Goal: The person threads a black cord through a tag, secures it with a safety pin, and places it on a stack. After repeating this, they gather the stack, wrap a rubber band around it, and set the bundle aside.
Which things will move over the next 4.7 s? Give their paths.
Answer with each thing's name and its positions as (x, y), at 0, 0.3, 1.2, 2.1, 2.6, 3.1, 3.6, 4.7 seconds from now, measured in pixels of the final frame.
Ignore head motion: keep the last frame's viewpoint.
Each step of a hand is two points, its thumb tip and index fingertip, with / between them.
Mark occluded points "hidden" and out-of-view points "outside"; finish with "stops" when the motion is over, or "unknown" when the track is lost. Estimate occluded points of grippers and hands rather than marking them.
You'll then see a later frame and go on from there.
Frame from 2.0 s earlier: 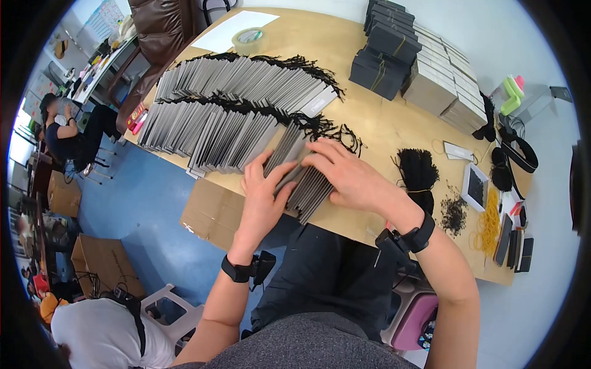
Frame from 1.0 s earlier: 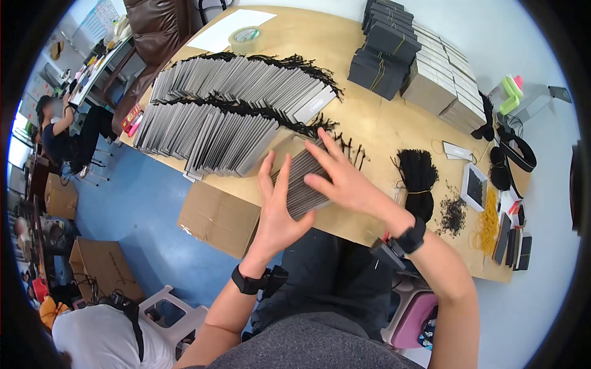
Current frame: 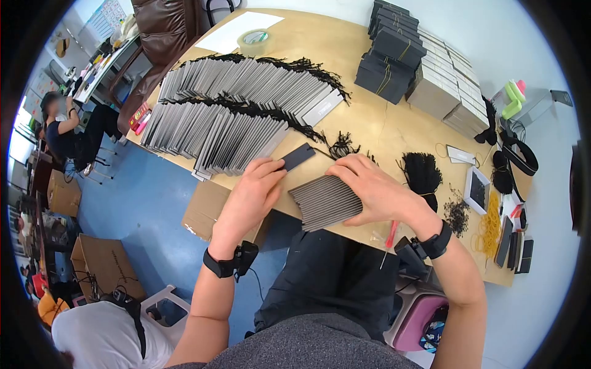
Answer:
stack of gray tags with black cords: (328, 201) (339, 204) (351, 196) (334, 189) (322, 232) (321, 249) (322, 261) (327, 196)
single tag with black cord: (292, 160) (295, 155) (342, 169) hidden hidden (332, 221) (329, 232) (319, 165)
left hand: (283, 186)/(288, 169) (283, 174)/(289, 158) (333, 227)/(331, 174) (326, 218)/(328, 168) (288, 257)/(309, 189) (283, 264)/(317, 226) (283, 273)/(310, 243) (307, 222)/(318, 173)
right hand: (349, 217)/(332, 172) (362, 222)/(347, 174) (362, 180)/(380, 151) (340, 186)/(356, 146) (361, 192)/(354, 199) (391, 199)/(375, 177) (377, 231)/(355, 235) (348, 160)/(343, 167)

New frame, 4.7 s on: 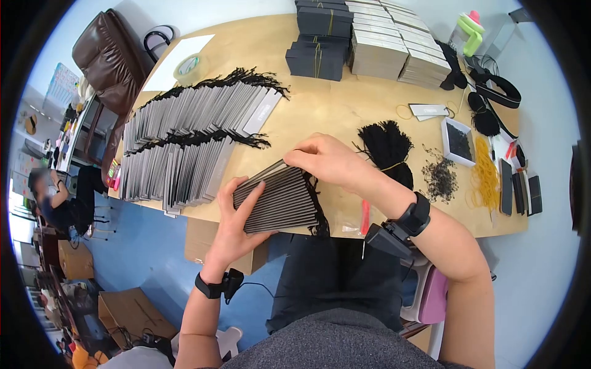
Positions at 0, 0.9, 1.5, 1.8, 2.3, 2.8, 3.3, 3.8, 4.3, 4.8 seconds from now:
left hand: (272, 230)/(262, 182) (274, 230)/(265, 178) (276, 231)/(256, 171) (277, 225)/(243, 173) (281, 228)/(252, 176) (286, 232)/(252, 179) stops
right hand: (286, 160)/(290, 167) (280, 143)/(283, 141) (281, 166)/(277, 134) (274, 178)/(279, 146) (280, 189)/(288, 148) (317, 247)/(308, 199) (319, 253)/(314, 206) (312, 249)/(317, 212) (290, 233)/(298, 178) (289, 228)/(295, 173)

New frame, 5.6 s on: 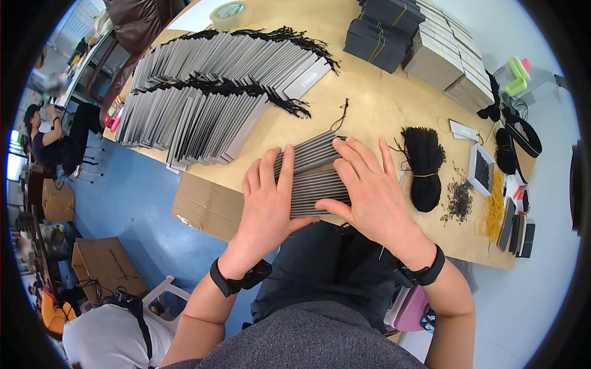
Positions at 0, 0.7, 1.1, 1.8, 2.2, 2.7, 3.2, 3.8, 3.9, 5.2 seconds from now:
stack of gray tags with black cords: (314, 177) (310, 183) (304, 182) (310, 180) (300, 184) (291, 163) (314, 217) (324, 177) (325, 176) (316, 170)
single tag with black cord: (246, 131) (246, 131) (247, 133) (281, 151) hidden hidden hidden hidden hidden hidden
left hand: (309, 217)/(289, 148) (305, 219)/(280, 161) (304, 217)/(275, 161) (304, 219)/(275, 158) (303, 219)/(267, 150) (279, 207)/(267, 135) (288, 260)/(292, 179) (307, 221)/(306, 147) (308, 222)/(306, 147) (308, 206)/(300, 139)
right hand: (320, 205)/(341, 168) (279, 111)/(262, 98) (271, 108)/(267, 100) (306, 142)/(298, 136) (295, 169)/(295, 122) (367, 195)/(346, 188) (353, 182)/(338, 173) (387, 143)/(401, 120) (375, 147)/(397, 113) (307, 188)/(334, 129)

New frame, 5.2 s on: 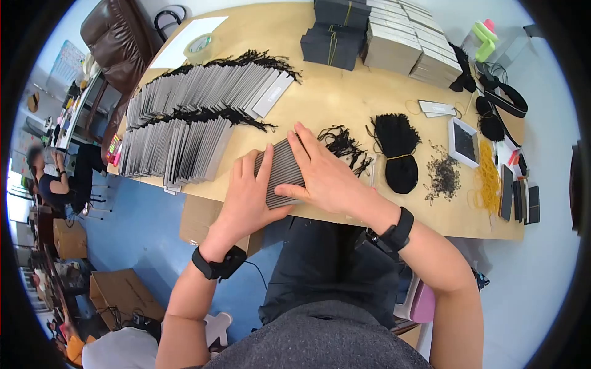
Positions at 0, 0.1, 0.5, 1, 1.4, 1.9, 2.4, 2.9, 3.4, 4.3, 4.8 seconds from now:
stack of gray tags with black cords: (286, 172) (286, 173) (276, 227) (293, 267) (293, 290) (306, 278) (331, 281) (389, 299) (394, 288) (341, 249) (351, 304)
yellow rubber band: hidden hidden hidden hidden hidden hidden hidden (483, 195) (432, 237) (383, 327) (349, 326)
left hand: (287, 206)/(267, 147) (279, 209)/(266, 147) (248, 266)/(242, 164) (269, 301)/(265, 216) (256, 314)/(267, 231) (303, 288)/(275, 222) (346, 297)/(336, 238) (363, 343)/(405, 242) (363, 342)/(404, 249) (332, 315)/(345, 228) (315, 345)/(347, 261)
right hand: (279, 189)/(296, 133) (287, 183)/(304, 126) (321, 212)/(299, 175) (388, 247)/(374, 234) (351, 345)/(324, 217) (347, 316)/(364, 296) (448, 254)/(459, 232) (490, 196)/(485, 200) (448, 230)/(438, 228) (441, 333)/(475, 308) (397, 308)/(386, 270)

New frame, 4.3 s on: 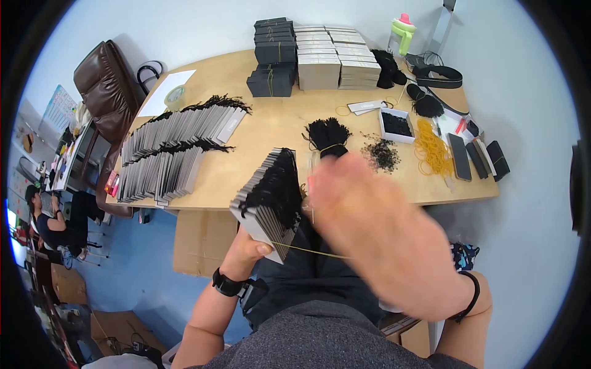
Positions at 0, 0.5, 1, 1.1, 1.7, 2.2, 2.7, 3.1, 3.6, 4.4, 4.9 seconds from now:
stack of gray tags with black cords: (271, 201) (286, 243) (300, 156) (309, 152) (271, 128) (270, 134) stops
stack of gray tags with black cords: hidden hidden hidden hidden hidden hidden (185, 167) (185, 167) (190, 167) (200, 181) (197, 183)
yellow rubber band: (309, 250) (291, 267) (305, 151) (313, 148) (274, 124) stops
left hand: (270, 251)/(280, 196) (262, 285)/(288, 222) (291, 169)/(298, 138) (295, 162)/(306, 136) (280, 155)/(246, 127) (232, 161)/(187, 144) (196, 181)/(162, 175) (196, 184)/(161, 175) (201, 188)/(166, 173) (216, 204)/(180, 175) (215, 204)/(180, 177)
right hand: (354, 234)/(343, 178) (330, 244)/(297, 200) (327, 158)/(329, 125) (350, 137)/(347, 120) (292, 116)/(296, 108) (279, 125)/(275, 92) (317, 202)/(304, 168) (315, 215)/(302, 184) (291, 222)/(279, 195) (198, 179)/(196, 154) (195, 182)/(200, 153)

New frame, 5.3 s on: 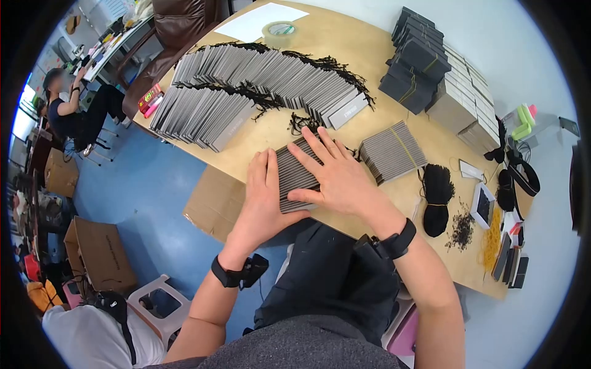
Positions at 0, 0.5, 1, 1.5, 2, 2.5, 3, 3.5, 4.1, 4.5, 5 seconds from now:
stack of gray tags with black cords: (297, 173) (297, 170) (294, 171) (304, 169) (304, 169) (304, 168) (301, 167) (300, 167) (299, 168) (301, 166) (337, 260)
right hand: (290, 196)/(294, 145) (287, 209)/(283, 158) (299, 171)/(303, 138) (325, 228)/(333, 182) (320, 221)/(334, 187) (319, 219)/(333, 185) (306, 202)/(323, 156) (301, 192)/(319, 156) (295, 181)/(315, 133) (298, 190)/(322, 133) (354, 254)/(366, 205)

